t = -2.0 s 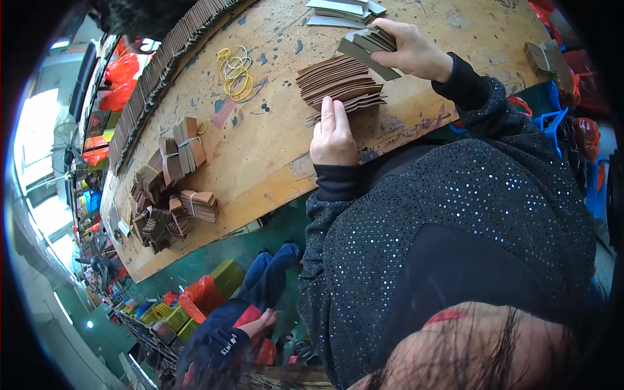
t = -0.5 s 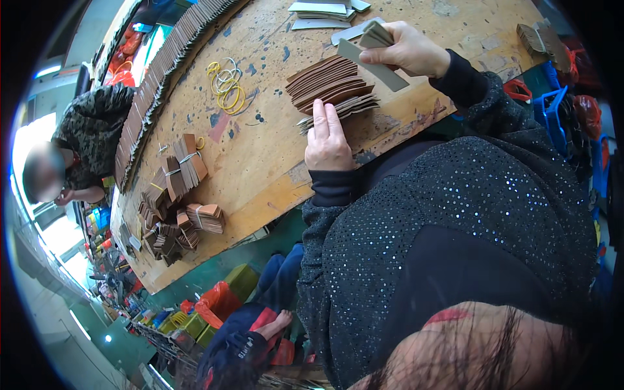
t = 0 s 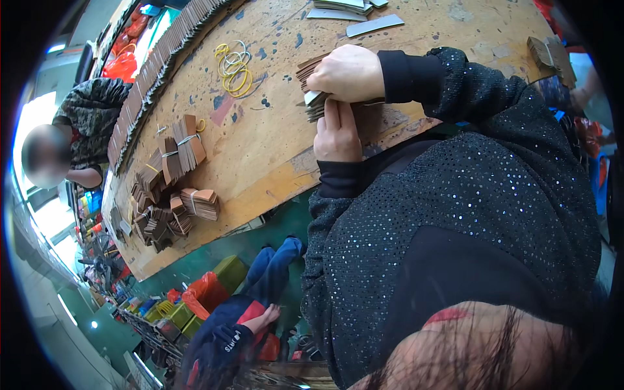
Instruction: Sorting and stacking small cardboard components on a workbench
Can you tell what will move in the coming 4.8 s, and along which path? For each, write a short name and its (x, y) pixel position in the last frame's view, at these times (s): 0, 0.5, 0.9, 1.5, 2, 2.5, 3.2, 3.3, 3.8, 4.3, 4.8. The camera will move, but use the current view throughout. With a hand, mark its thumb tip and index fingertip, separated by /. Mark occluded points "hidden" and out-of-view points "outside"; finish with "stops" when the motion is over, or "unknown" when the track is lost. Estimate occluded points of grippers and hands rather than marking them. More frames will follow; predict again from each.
bunch of grey cardboard strips: (314, 96) (327, 86) (404, 35) (318, 76) (319, 87) (376, 41) (322, 63) (308, 84) (320, 83) (329, 78) (336, 78)
stack of brown cardboard pieces: (322, 86) (322, 83) (343, 79) (341, 93) (334, 92) (343, 79) (346, 86) (343, 92) (340, 93) (339, 89) (335, 86)
left hand: (343, 117)/(339, 96) (339, 119)/(334, 94) (336, 116)/(334, 85) (340, 114)/(340, 94) (340, 116)/(340, 93) (338, 117)/(337, 92) (338, 118)/(340, 90) (341, 117)/(341, 89) (343, 119)/(341, 91) (343, 118)/(338, 89) (336, 115)/(331, 84)
right hand: (329, 91)/(327, 84) (337, 90)/(332, 79) (390, 22)/(389, 29) (320, 86)/(312, 69) (334, 85)/(325, 75) (363, 33)/(357, 34) (323, 67)/(310, 52) (314, 81)/(303, 71) (334, 84)/(322, 72) (336, 82)/(326, 71) (343, 74)/(337, 70)

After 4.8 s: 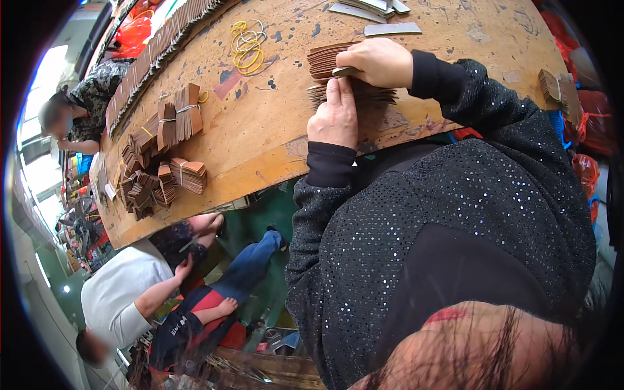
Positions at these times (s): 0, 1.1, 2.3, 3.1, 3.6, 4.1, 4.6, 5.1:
bunch of grey cardboard strips: (345, 71) (315, 57) (311, 41) (318, 49) (312, 41) stops
stack of brown cardboard pieces: (343, 78) (354, 72) (341, 66) (345, 71) (341, 58) stops
left hand: (338, 106)/(339, 76) (351, 80)/(350, 75) (338, 80)/(339, 67) (342, 83)/(344, 72) (337, 70)/(339, 61) stops
right hand: (353, 69)/(348, 64) (314, 61)/(311, 50) (315, 35)/(305, 32) (320, 38)/(312, 37) (322, 33)/(319, 31) (324, 28)/(312, 27) (325, 27)/(314, 26) (329, 26)/(315, 22)

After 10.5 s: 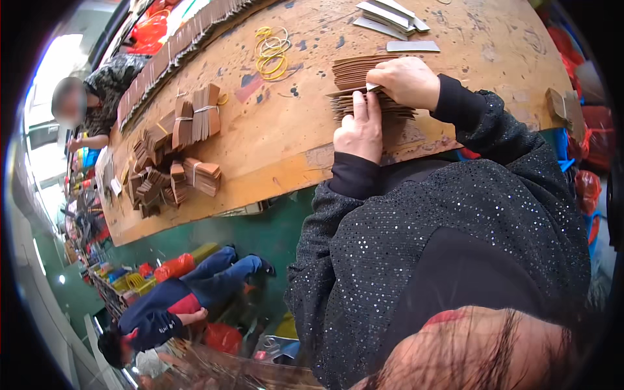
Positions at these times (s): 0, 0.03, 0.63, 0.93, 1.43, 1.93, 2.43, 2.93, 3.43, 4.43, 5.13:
bunch of grey cardboard strips: (372, 86) (381, 73) (393, 84) (400, 88) (365, 67) (366, 74) (371, 74) (397, 62) (388, 55) (386, 82) (433, 63)
stack of brown cardboard pieces: (366, 90) (374, 77) (384, 83) (383, 82) (386, 89) (387, 91) (384, 88) (387, 85) stops
left hand: (363, 124)/(367, 97) (368, 116)/(372, 89) (373, 112)/(377, 85) (372, 112)/(377, 85) (374, 117)/(376, 86) (376, 117)/(377, 84) (374, 114)/(376, 85) (375, 114)/(374, 83) (371, 116)/(373, 84) (371, 109)/(375, 82) (375, 115)/(373, 83)
right hand: (382, 89)/(379, 87) (387, 82)/(385, 79) (402, 88)/(397, 85) (404, 88)/(397, 80) (370, 75)/(365, 68) (372, 79)/(366, 69) (378, 77)/(370, 67) (400, 69)/(394, 61) (385, 58)/(387, 50) (384, 79)/(379, 75) (431, 67)/(424, 64)

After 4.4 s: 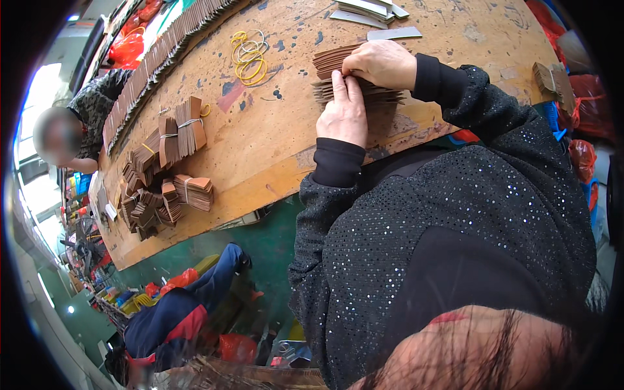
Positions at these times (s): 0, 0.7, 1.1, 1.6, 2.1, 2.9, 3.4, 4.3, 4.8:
bunch of grey cardboard strips: (357, 75) (404, 46) (405, 50) (360, 48) (326, 70) (370, 40) (357, 37) (347, 76) hidden
right hand: (354, 72)/(349, 68) (404, 51)/(396, 48) (414, 55)/(402, 45) (364, 55)/(366, 42) (340, 68)/(338, 62) (373, 41)/(365, 33) (368, 35)/(364, 32) (347, 69)/(345, 66) (362, 66)/(352, 64)

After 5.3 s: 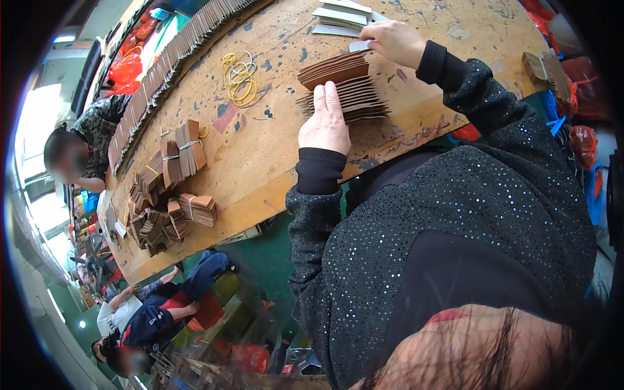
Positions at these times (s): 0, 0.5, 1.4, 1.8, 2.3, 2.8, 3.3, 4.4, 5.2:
single grey cardboard strip: (365, 45) (320, 53) (323, 86) hidden hidden hidden hidden hidden hidden
stack of brown cardboard pieces: (342, 87) (341, 91) (341, 100) (340, 89) (340, 87) (339, 90) (341, 88) (345, 95) (344, 94)
bunch of grey cardboard strips: (342, 16) (342, 16) (342, 16) (342, 16) (334, 14) (359, 18) (388, 42) (323, 70) (313, 71)
right hand: (368, 45)/(362, 38) (345, 50)/(345, 47) (321, 81)/(322, 76) (345, 24)/(346, 11) (346, 24)/(346, 15) (381, 24)/(374, 15) (396, 47)/(394, 34) (333, 66)/(326, 56) (326, 72)/(324, 61)

